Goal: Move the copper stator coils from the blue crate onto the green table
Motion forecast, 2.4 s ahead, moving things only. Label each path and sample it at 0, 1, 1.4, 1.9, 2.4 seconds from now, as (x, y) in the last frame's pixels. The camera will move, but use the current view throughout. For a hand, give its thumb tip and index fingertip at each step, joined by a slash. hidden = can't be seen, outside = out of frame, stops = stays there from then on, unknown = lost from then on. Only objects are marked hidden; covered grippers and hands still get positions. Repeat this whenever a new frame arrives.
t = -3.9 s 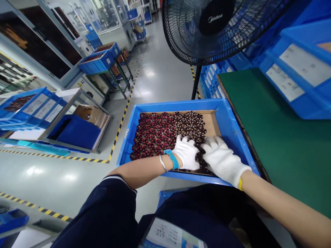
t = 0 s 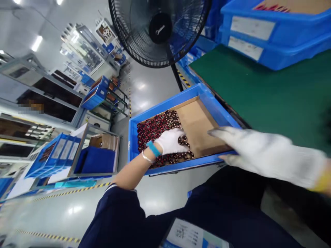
bunch of copper stator coils: (184, 146) (184, 145) (184, 143) (233, 123) (322, 126)
left hand: (187, 149)/(186, 135) (183, 154)/(181, 141) (182, 154)/(179, 145) (218, 138)/(214, 126) (295, 128)/(290, 116)

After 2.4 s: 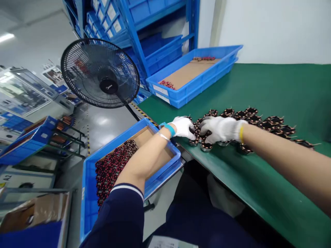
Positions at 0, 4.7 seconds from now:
left hand: (192, 138)/(189, 131) (143, 149)/(145, 143)
right hand: (207, 139)/(203, 135) (205, 174)/(197, 167)

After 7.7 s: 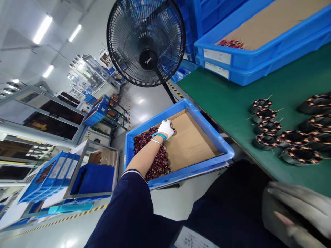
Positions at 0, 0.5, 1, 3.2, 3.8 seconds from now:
pile of copper stator coils: (303, 132) (303, 132) (303, 132) outside outside
left hand: (174, 128)/(171, 125) (174, 128)/(171, 125) (175, 126)/(172, 125) outside/(310, 85) outside/(323, 71)

